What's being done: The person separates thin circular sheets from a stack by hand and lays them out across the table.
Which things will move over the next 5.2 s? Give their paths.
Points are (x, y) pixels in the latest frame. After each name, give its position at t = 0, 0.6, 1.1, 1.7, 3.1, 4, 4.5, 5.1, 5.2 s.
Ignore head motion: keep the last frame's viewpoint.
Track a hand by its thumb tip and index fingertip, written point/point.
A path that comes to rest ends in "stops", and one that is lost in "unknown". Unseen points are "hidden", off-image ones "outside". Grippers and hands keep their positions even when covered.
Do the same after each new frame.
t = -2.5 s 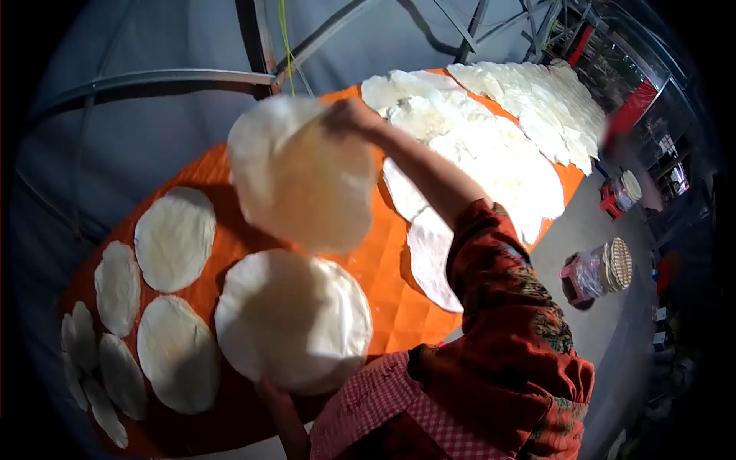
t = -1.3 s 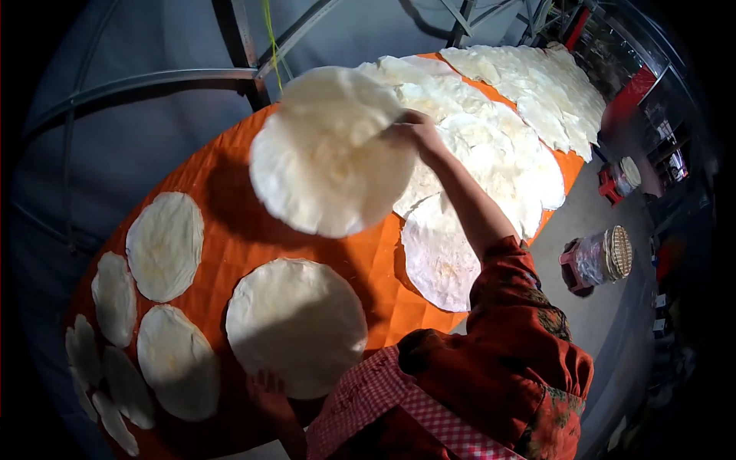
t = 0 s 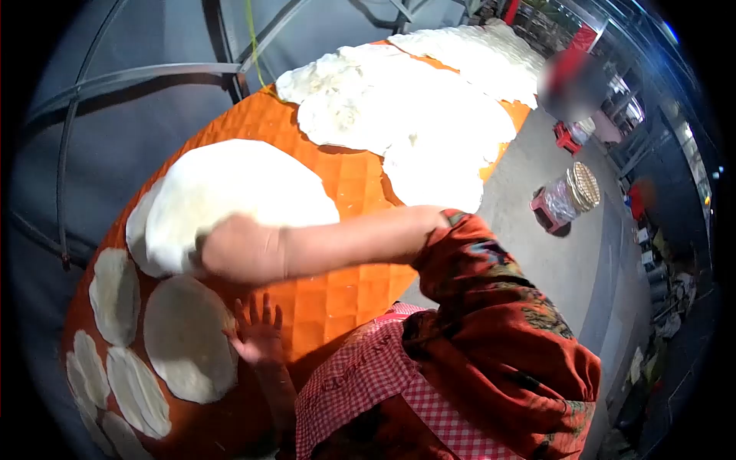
stack of thin round white sheets: (239, 205) (267, 270) (267, 268) (245, 268) (262, 283) (244, 285) (261, 280) (258, 304) (260, 298)
thin round white sheet: hidden (349, 114) (318, 120) hidden hidden hidden hidden hidden hidden
thin round white sheet: hidden hidden hidden hidden (243, 101) (272, 105) stops
left hand: (226, 329)/(240, 300) (260, 314)/(257, 305) (274, 325)/(258, 316) (240, 318)/(247, 297) (253, 355)/(255, 335) (253, 317)/(246, 312) (262, 338)/(254, 334) (250, 361)/(243, 355) (244, 345)/(241, 340)
right hand: (227, 261)/(225, 257) (390, 119)/(394, 119) (384, 94)/(387, 97) (276, 309)/(258, 294) (273, 70)/(280, 70) (267, 312)/(262, 310) (261, 291)/(256, 289) (381, 166)/(382, 155) (342, 229)/(330, 211)

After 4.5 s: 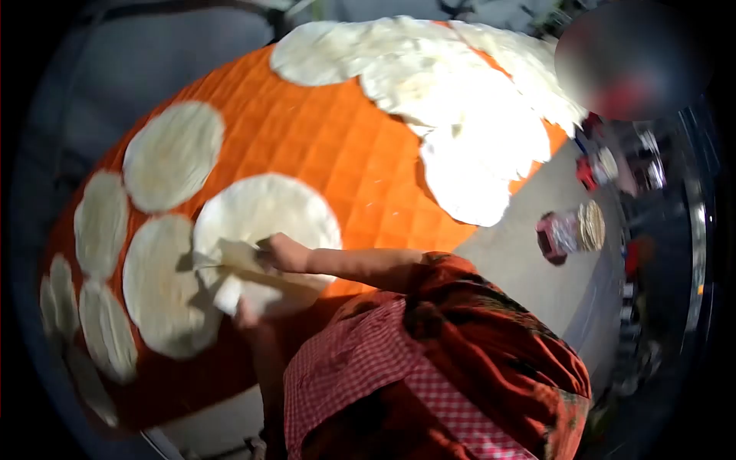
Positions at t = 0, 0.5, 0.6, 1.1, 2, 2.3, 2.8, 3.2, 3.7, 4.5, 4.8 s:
stack of thin round white sheets: (267, 239) (258, 264) (263, 260) (350, 197) hidden hidden hidden hidden hidden hidden hidden
stack of thin round white sheets: (174, 155) (174, 155) (174, 155) (174, 155) (172, 155) (144, 152) (167, 268) (176, 279) (183, 271) (200, 278) (181, 272)
thin round white sheet: hidden hidden hidden hidden hidden hidden hidden hidden hidden (329, 90) (341, 102)
left hand: (253, 301)/(245, 295) (238, 326)/(230, 318) (237, 311)/(234, 303) (220, 304)/(222, 289) (264, 316)/(262, 316) (263, 318)/(261, 316) (142, 339)/(150, 313) (148, 336)/(158, 312) (173, 326)/(180, 314) (178, 338)/(180, 331) (166, 330)/(166, 319)
right hand: (267, 254)/(261, 250) (425, 150)/(429, 139) (374, 207)/(365, 184) (430, 175)/(419, 161) (201, 143)/(209, 148) (135, 111)/(141, 107) (161, 337)/(149, 324) (189, 326)/(185, 320) (189, 311)/(190, 307) (360, 93)/(375, 84) (201, 309)/(179, 287)

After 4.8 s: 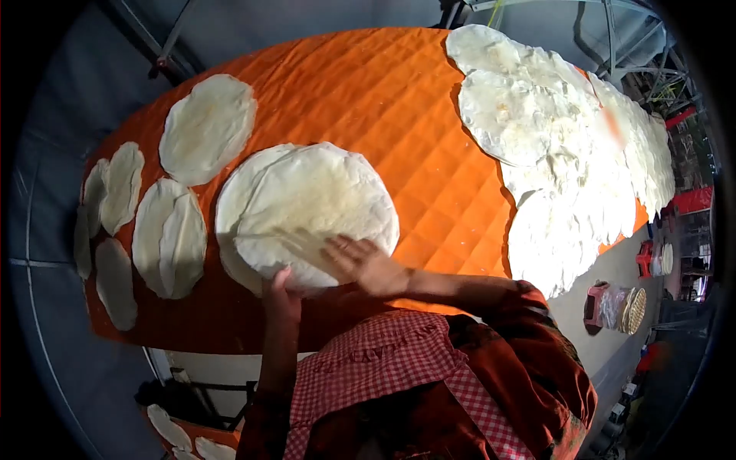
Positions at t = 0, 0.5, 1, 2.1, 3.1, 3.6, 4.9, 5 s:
stack of thin round white sheets: (317, 214) (361, 59) (415, 59) stops
stack of thin round white sheets: (236, 216) (236, 216) (288, 223) (288, 210) (283, 184) (305, 225) (311, 238) (313, 237)
left hand: (282, 271)/(281, 257) (255, 281)/(253, 272) (269, 288)/(270, 285) (271, 288)/(270, 278) (205, 288)/(225, 264) (239, 283)/(263, 263) (267, 294)/(263, 277) (268, 293)/(264, 276)
right hand: (352, 264)/(338, 235) (413, 27)/(420, 29) (367, 186)/(371, 180) (343, 217)/(353, 219) (269, 302)/(254, 294) (303, 315)/(296, 297) (281, 287)/(283, 280) (286, 283)/(287, 276)

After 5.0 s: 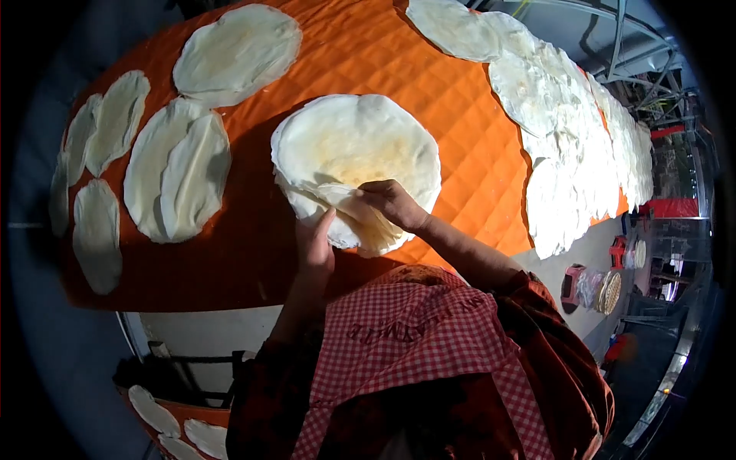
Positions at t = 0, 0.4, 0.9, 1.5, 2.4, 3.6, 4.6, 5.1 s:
stack of thin round white sheets: (357, 169) (372, 165) (399, 172) (388, 175) (330, 197) (292, 223) (314, 163) (312, 189)
thin round white sheet: hidden hidden hidden (527, 154) (513, 168) hidden hidden hidden
thin round white sheet: hidden hidden hidden hidden hidden hidden (480, 68) (453, 3)
left hand: (333, 213)/(324, 195) (325, 213)/(324, 196) (317, 217)/(321, 208) (307, 228)/(315, 209) (291, 220)/(294, 210) (261, 231)/(268, 227) (220, 218)/(220, 203) (228, 222)/(226, 220)
right hand: (361, 198)/(355, 194) (370, 201)/(364, 197) (364, 206)/(361, 192) (525, 177)/(533, 171) (315, 237)/(312, 215) (286, 233)/(281, 219) (545, 59)/(539, 60) (520, 5)/(518, 11)

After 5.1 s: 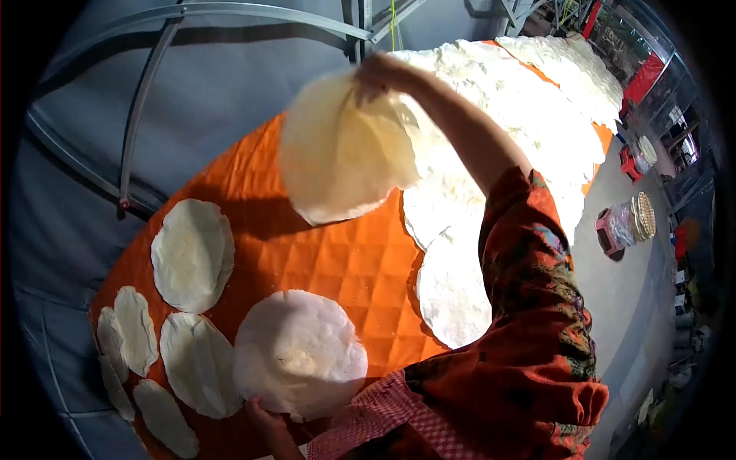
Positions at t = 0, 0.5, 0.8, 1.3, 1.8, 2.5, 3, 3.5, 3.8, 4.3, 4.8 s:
stack of thin round white sheets: (300, 354) (280, 358) (273, 353) (241, 126) (264, 157) (264, 157) (264, 157) hidden hidden hidden hidden
stack of thin round white sheets: (192, 254) (192, 254) (192, 254) (192, 254) (194, 257) (178, 297) (233, 339) (237, 329) (226, 328) (218, 330) (220, 335)
thin round white sheet: (348, 144) (375, 155) stops
thin round white sheet: hidden hidden hidden hidden hidden hidden (234, 319) (261, 126) (276, 157) stops
left hand: (255, 398)/(255, 395) (254, 393)/(255, 383) (239, 370)/(242, 361) (270, 355)/(266, 358) (268, 355)/(263, 355) (216, 378)/(218, 362) (237, 374)/(242, 363) (226, 391)/(230, 379) (222, 378)/(223, 370) (228, 372)/(225, 364) (230, 380)/(229, 376)
right hand: (358, 77)/(362, 84) (368, 233)/(365, 218) (265, 359)/(255, 346) (297, 111)/(292, 107) (216, 232)/(222, 230) (174, 351)/(176, 347) (215, 334)/(219, 331) (288, 129)/(301, 117) (255, 363)/(240, 348) (241, 370)/(236, 359) (222, 355)/(222, 353)

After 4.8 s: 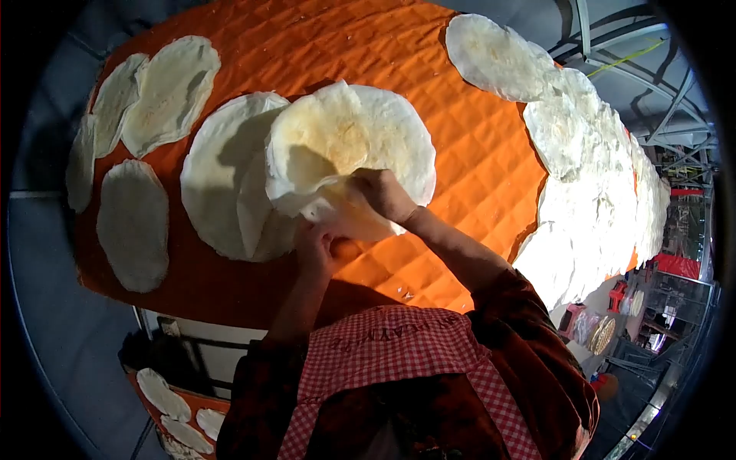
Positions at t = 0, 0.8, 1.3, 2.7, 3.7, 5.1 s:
stack of thin round white sheets: (351, 159) (332, 185) (367, 172) hidden hidden hidden
stack of thin round white sheets: (233, 176) (233, 176) (233, 176) (243, 180) (273, 233) (229, 165)
thin round white sheet: (333, 155) (442, 20) (428, 27) stops
left hand: (324, 222)/(325, 215) (293, 251)/(286, 242) (322, 227)/(317, 218) (194, 223)/(214, 189) (221, 286)/(226, 265) (110, 264)/(120, 213)
right hand: (357, 187)/(355, 183) (517, 20)/(525, 18) (386, 215)/(378, 188) (209, 163)/(224, 156) (235, 295)/(233, 284) (525, 231)/(539, 217)

